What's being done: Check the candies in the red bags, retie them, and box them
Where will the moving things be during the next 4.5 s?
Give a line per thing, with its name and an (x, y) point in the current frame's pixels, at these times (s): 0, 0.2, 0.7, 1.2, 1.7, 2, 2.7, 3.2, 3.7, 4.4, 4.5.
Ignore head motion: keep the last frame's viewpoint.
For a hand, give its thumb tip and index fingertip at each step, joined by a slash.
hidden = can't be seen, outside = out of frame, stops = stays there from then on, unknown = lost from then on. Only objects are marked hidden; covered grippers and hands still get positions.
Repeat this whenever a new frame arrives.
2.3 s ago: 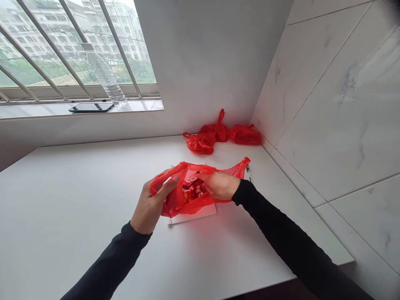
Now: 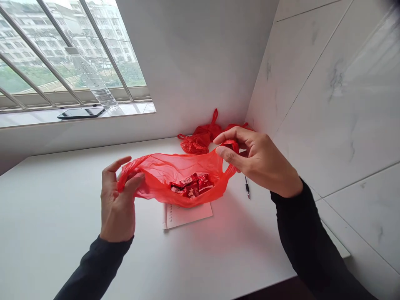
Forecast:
red plastic bag of candies: (184, 179) (192, 187) (185, 191) (180, 198) (183, 210) (186, 212) (187, 210) (181, 208) stops
left hand: (145, 173)/(136, 160) (169, 185)/(156, 157) (163, 185)/(169, 183) (188, 207)/(190, 207) (169, 190)/(172, 202) (187, 198)/(172, 211) (188, 196)/(172, 208) (162, 174)/(167, 200) (181, 194)/(169, 199) (166, 191)/(167, 185) (167, 192)/(169, 187)
right hand: (218, 151)/(215, 147) (190, 177)/(184, 156) (181, 179)/(173, 166) (161, 200)/(158, 204) (167, 188)/(171, 186) (165, 187)/(174, 186) (168, 185)/(176, 185) (170, 184)/(178, 184) (168, 196)/(166, 166) (174, 189)/(173, 190) (175, 190)/(170, 183)

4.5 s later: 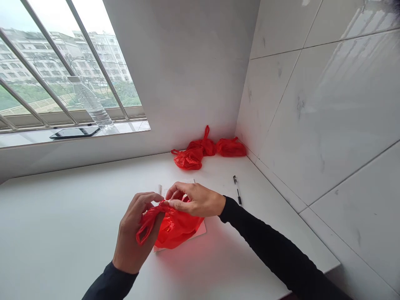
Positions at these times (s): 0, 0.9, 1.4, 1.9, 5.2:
red plastic bag of candies: (175, 225) (173, 220) (174, 215) (168, 214) hidden
left hand: (162, 210)/(164, 205) (148, 198)/(141, 218) (128, 195)/(124, 219) (115, 201)/(111, 219) unknown
right hand: (170, 207)/(165, 201) (178, 193)/(175, 194) (191, 184)/(189, 185) (198, 187)/(197, 188) outside

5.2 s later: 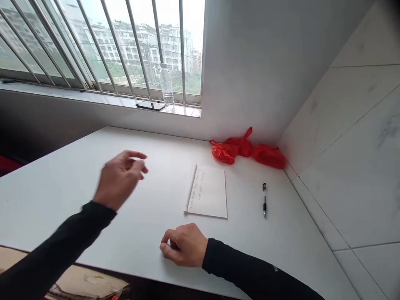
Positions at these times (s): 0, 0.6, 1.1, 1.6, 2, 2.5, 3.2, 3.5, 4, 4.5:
red plastic bag of candies: (224, 153) (224, 153) (223, 157) (221, 184) (220, 189) (212, 190) (212, 191) (211, 189) stops
right hand: (164, 249)/(165, 249) (220, 164)/(218, 163) (224, 167)/(224, 160) (229, 175)/(219, 165) (228, 181)/(224, 181) (227, 178)/(224, 179) (226, 175)/(224, 176) (232, 171)/(229, 172) (235, 166)/(231, 152) (225, 177)/(222, 178)

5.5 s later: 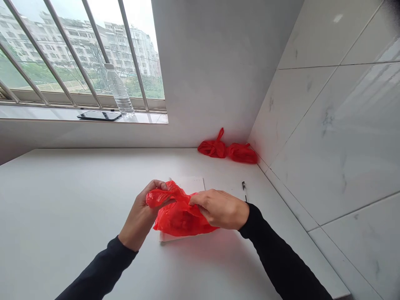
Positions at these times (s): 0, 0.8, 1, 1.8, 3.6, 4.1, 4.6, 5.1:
red plastic bag of candies: (182, 215) (192, 216) (192, 217) (189, 221) (191, 221) (199, 228) (204, 232) (197, 213)
left hand: (175, 193)/(166, 193) (183, 198)/(171, 207) (186, 198)/(179, 213) (180, 199)/(177, 210) (191, 208)/(193, 226) (193, 210)/(194, 221) (193, 209)/(196, 198) (171, 188)/(176, 188)
right hand: (203, 208)/(194, 212) (205, 220)/(204, 223) (199, 210)/(194, 208) (201, 228)/(198, 233) (222, 224)/(216, 226) (242, 245)/(232, 264) (241, 256)/(237, 268) (224, 186)/(221, 186)

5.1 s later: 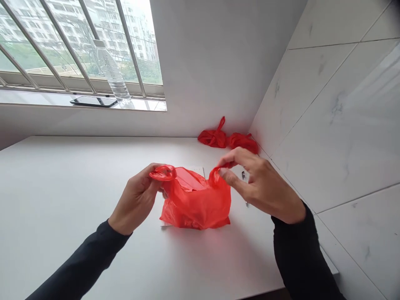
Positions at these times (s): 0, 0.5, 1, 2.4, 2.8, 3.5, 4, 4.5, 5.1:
red plastic bag of candies: (195, 200) (180, 215) (179, 219) (170, 221) (175, 222) (189, 213) (185, 224) (176, 209) (150, 209)
left hand: (168, 176)/(173, 176) (174, 176)/(171, 191) (186, 190)/(178, 198) (173, 179)/(183, 178) (182, 193)/(170, 191) (179, 188)/(185, 180) (180, 193)/(189, 182) (145, 165)/(150, 182) (126, 167)/(138, 184)
right hand: (223, 174)/(219, 174) (197, 175)/(196, 177) (183, 187)/(180, 189) (173, 220)/(166, 214) (187, 205)/(174, 177) (193, 191)/(192, 187) (185, 183)/(194, 192) (192, 186)/(205, 198) (183, 212)/(195, 223)

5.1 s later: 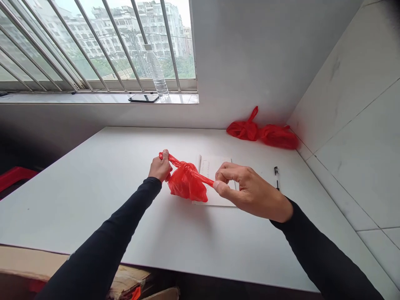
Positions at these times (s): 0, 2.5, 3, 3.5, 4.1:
red plastic bag of candies: (243, 129) (243, 129) (237, 125) (243, 134) (214, 190)
right hand: (216, 187)/(227, 198) (184, 261)/(178, 263) (239, 130)/(243, 125) (248, 128)/(249, 127) (234, 175)/(228, 176)

